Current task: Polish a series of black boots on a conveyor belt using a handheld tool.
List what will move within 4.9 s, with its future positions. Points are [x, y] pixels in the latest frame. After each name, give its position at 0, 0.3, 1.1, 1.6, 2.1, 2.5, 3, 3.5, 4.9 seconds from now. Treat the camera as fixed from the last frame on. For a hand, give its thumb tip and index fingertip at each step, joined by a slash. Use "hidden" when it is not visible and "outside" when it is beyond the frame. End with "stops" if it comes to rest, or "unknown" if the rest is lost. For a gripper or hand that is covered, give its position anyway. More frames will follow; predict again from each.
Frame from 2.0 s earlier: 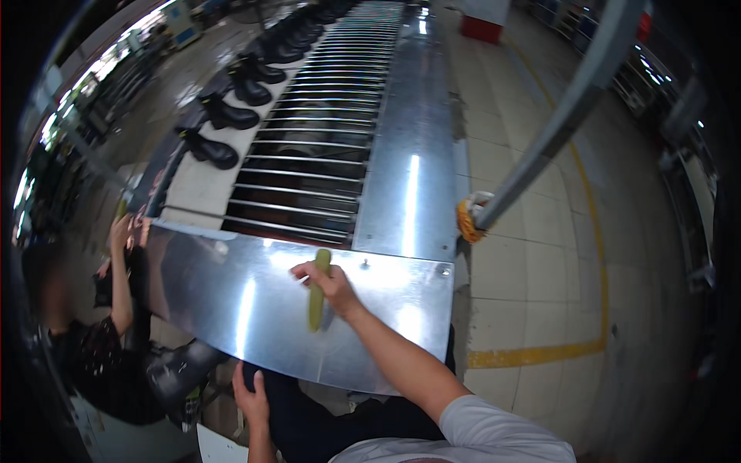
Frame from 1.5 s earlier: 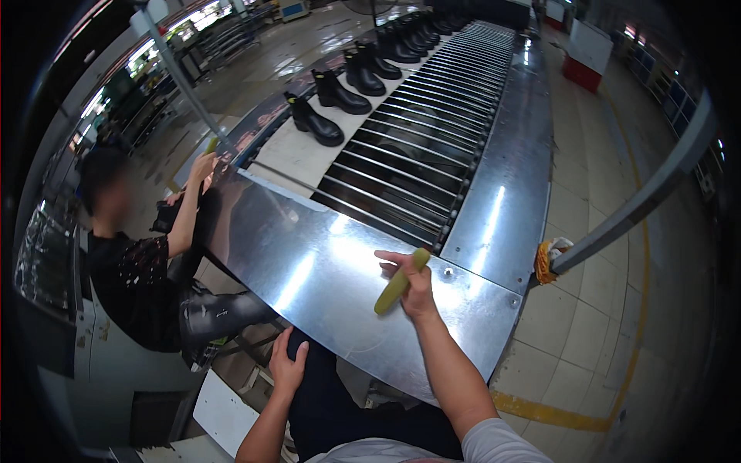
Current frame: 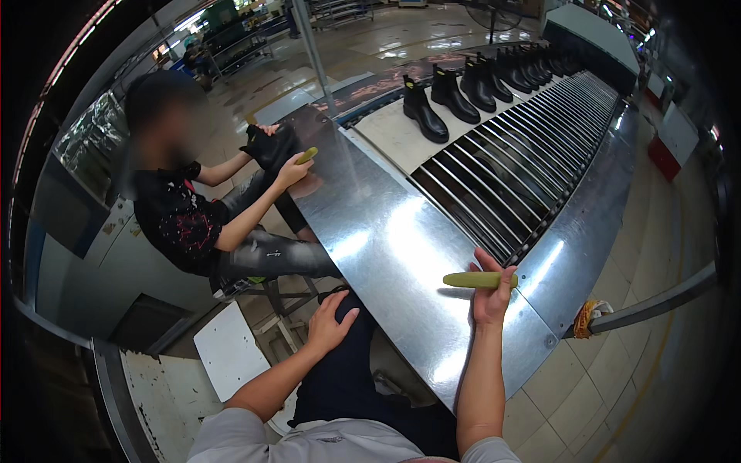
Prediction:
yellow-green polishing stick: [479, 280] [462, 279] [476, 283] [471, 284] [467, 288] [469, 296] [440, 320] [454, 314] [499, 294]
black leather ankle boot: [424, 113] [424, 113] [424, 113] [424, 113] [424, 113] [424, 113] [424, 113] [405, 111] [429, 273]
right hand: [513, 267]/[484, 258] [451, 277]/[455, 265] [484, 267]/[470, 270] [484, 267]/[465, 262] [488, 274]/[459, 265] [479, 277]/[453, 278] [418, 317]/[430, 298] [435, 308]/[434, 293] [511, 268]/[501, 260]

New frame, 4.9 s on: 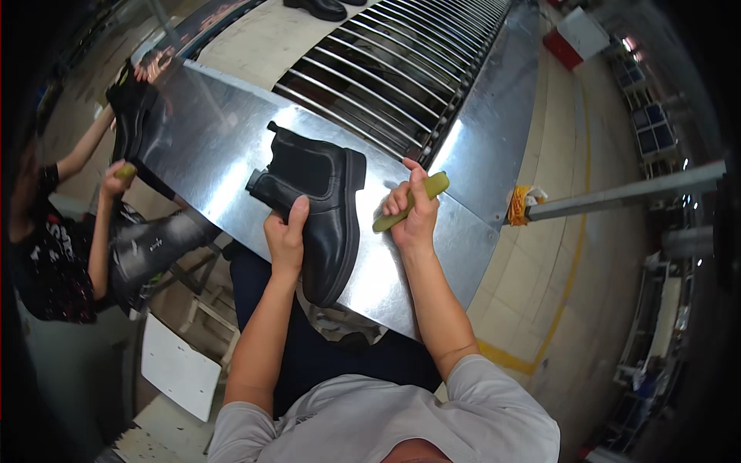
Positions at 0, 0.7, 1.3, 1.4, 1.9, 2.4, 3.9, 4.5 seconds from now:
yellow-green polishing stick: [411, 201] [392, 150] [391, 211] [400, 218] [391, 185] [324, 365] [392, 209] [423, 246]
black leather ankle boot: [317, 208] [309, 206] [311, 207] [311, 209] [312, 212] [317, 217] [322, 237] [347, 305]
left hand: [300, 197]/[307, 200] [314, 200]/[317, 200] [319, 200]/[321, 199] [321, 200]/[323, 197] [317, 191]/[320, 189] [320, 185]/[322, 189] [266, 241]/[251, 201] [291, 330]/[294, 317]
right hand: [418, 168]/[402, 161] [399, 121]/[379, 135] [397, 204]/[374, 211] [412, 213]/[384, 224] [391, 159]/[370, 173] [289, 366]/[303, 347] [407, 177]/[388, 181] [427, 219]/[406, 236]

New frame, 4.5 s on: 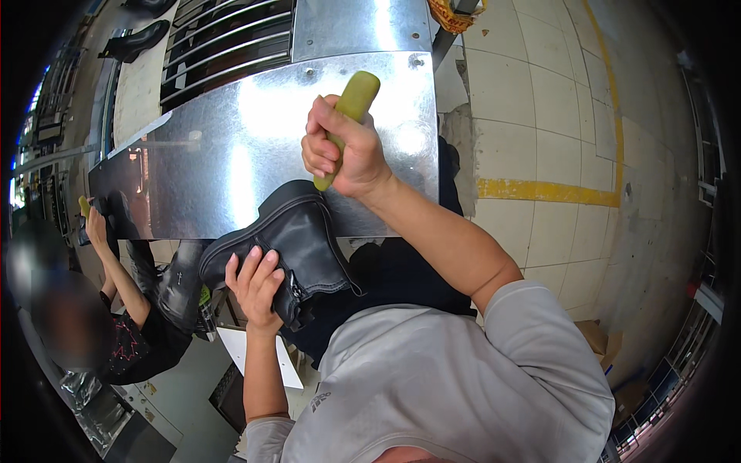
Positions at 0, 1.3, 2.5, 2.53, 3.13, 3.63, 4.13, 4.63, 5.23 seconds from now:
yellow-green polishing stick: [344, 127] [340, 138] [333, 136] [333, 136] [335, 142] [274, 145] [344, 132] [312, 148] [311, 121]
black leather ankle boot: [284, 247] [290, 249] [285, 235] [284, 235] [288, 244] [289, 236] [282, 220] [282, 228] [286, 218]
left hand: [288, 283]/[277, 272] [287, 278]/[277, 268] [290, 261]/[279, 237] [292, 260]/[279, 237] [308, 260]/[274, 244] [311, 254]/[285, 238] [282, 238]/[261, 218] [287, 247]/[263, 230] [298, 237]/[274, 217]
right hand: [323, 99]/[318, 131] [323, 104]/[319, 137] [302, 132]/[309, 149] [305, 129]/[308, 143] [304, 113]/[314, 132] [231, 147]/[257, 147] [308, 84]/[297, 101] [263, 121]/[284, 132] [265, 84]/[285, 105]

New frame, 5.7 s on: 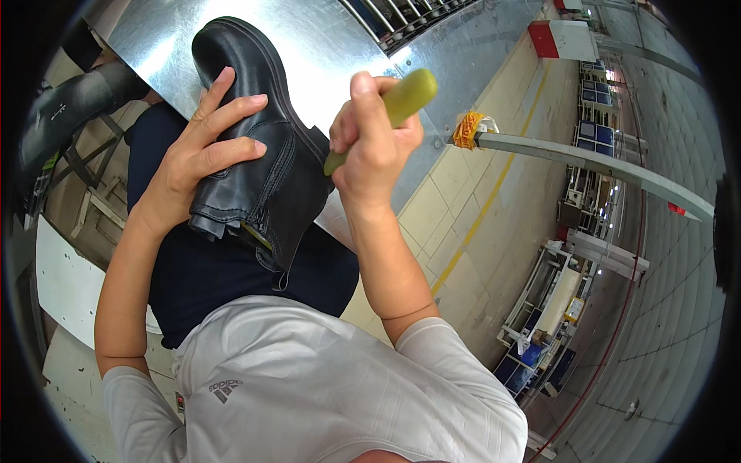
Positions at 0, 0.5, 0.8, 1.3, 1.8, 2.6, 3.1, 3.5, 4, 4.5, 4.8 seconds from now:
yellow-green polishing stick: [382, 119] [418, 105] [401, 172] [397, 149] [332, 74] [372, 132] [383, 116] [360, 82] [342, 54] outside outside
black leather ankle boot: [262, 150] [267, 142] [261, 144] [250, 148] [249, 149] [245, 139] [241, 141] [245, 142] [255, 148] [277, 146] [280, 151]
left hand: [242, 177]/[261, 151] [240, 157]/[261, 135] [236, 164]/[252, 131] [225, 166]/[238, 131] [228, 162]/[247, 136] [216, 139]/[235, 90] [221, 143]/[236, 102] [227, 163]/[238, 136] [245, 183]/[262, 166] [257, 193]/[287, 166] [260, 195]/[293, 173]
right hand: [365, 77]/[360, 92] [426, 62]/[409, 63] [417, 133]/[395, 130] [404, 114]/[388, 113] [278, 86]/[292, 88] [427, 83]/[386, 93] [392, 60]/[371, 73] [348, 37]/[333, 58] [331, 8]/[320, 35] outside outside

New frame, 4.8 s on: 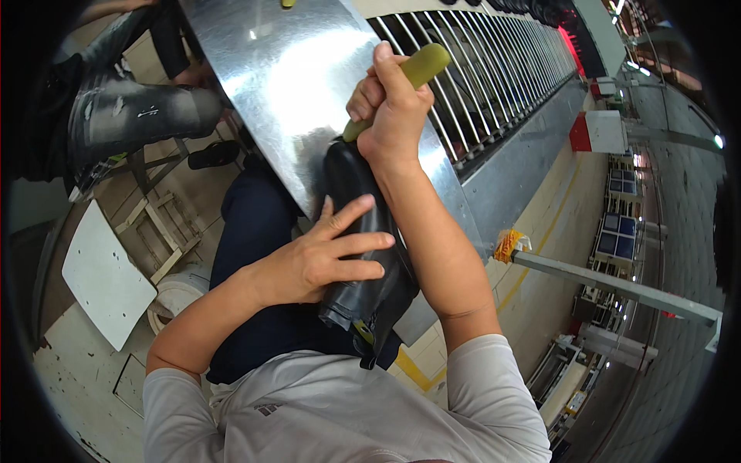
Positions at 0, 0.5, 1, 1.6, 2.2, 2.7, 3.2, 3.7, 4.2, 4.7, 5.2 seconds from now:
yellow-green polishing stick: [396, 90] [467, 151] [391, 116] [429, 184] [454, 277] [449, 247] [453, 236] [437, 251] [436, 250] [435, 249] [421, 242]
black leather ankle boot: [365, 249] [353, 248] [356, 251] [350, 245] [340, 235] [335, 234] [341, 222] [343, 204] [342, 205] [284, 243] [287, 265]
left hand: [337, 278]/[375, 273] [324, 273]/[352, 269] [332, 278]/[363, 265] [316, 263]/[348, 259] [315, 251]/[330, 226] [312, 245]/[329, 223] [319, 222]/[354, 197] [319, 205]/[360, 171] [324, 208]/[357, 168] [274, 272]/[260, 217] [275, 290]/[267, 239]
right hand: [389, 47]/[384, 75] [486, 119]/[455, 115] [354, 102]/[354, 119] [403, 171]/[390, 186] [473, 256]/[451, 239] [457, 219]/[438, 218] [469, 211]/[451, 214] [466, 232]/[442, 230] [463, 230]/[440, 229] [456, 225]/[434, 226] [436, 216]/[419, 222]

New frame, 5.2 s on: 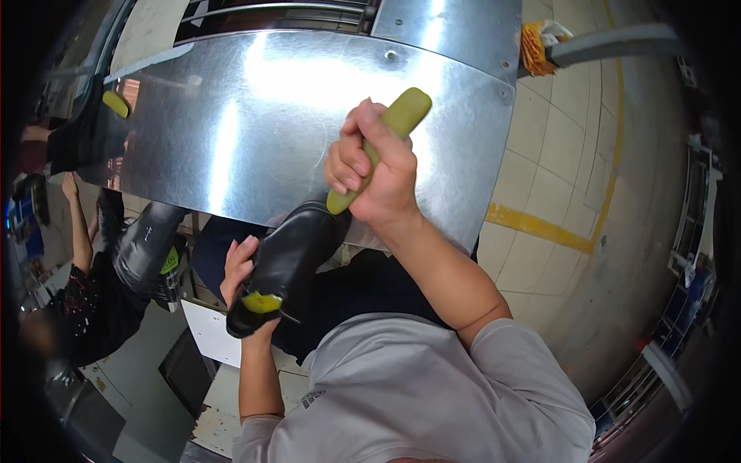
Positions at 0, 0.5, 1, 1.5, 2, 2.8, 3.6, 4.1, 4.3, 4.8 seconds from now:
yellow-green polishing stick: [377, 148] [373, 123] [387, 139] [405, 124] [432, 92] [436, 92] [423, 164] [388, 166] [380, 167] [386, 162]
black leather ankle boot: [287, 260] [275, 238] [257, 233] [311, 219] [261, 150] [270, 183] [287, 199] [261, 207] [259, 212] [271, 212]
left hand: [297, 284]/[246, 261] [287, 272]/[237, 229] [267, 271]/[237, 234] [325, 247]/[284, 212] [262, 134]/[224, 127] [163, 189]/[202, 152] [258, 239]/[221, 212] [231, 262]/[206, 250] [233, 268]/[210, 256] [239, 268]/[217, 255]
right hand: [369, 103]/[353, 131] [349, 83]/[344, 115] [381, 89]/[363, 121] [403, 79]/[396, 104] [414, 68]/[413, 72] [418, 67]/[417, 69] [384, 157]/[375, 139] [361, 159]/[340, 138] [352, 170]/[330, 143] [359, 163]/[343, 139]

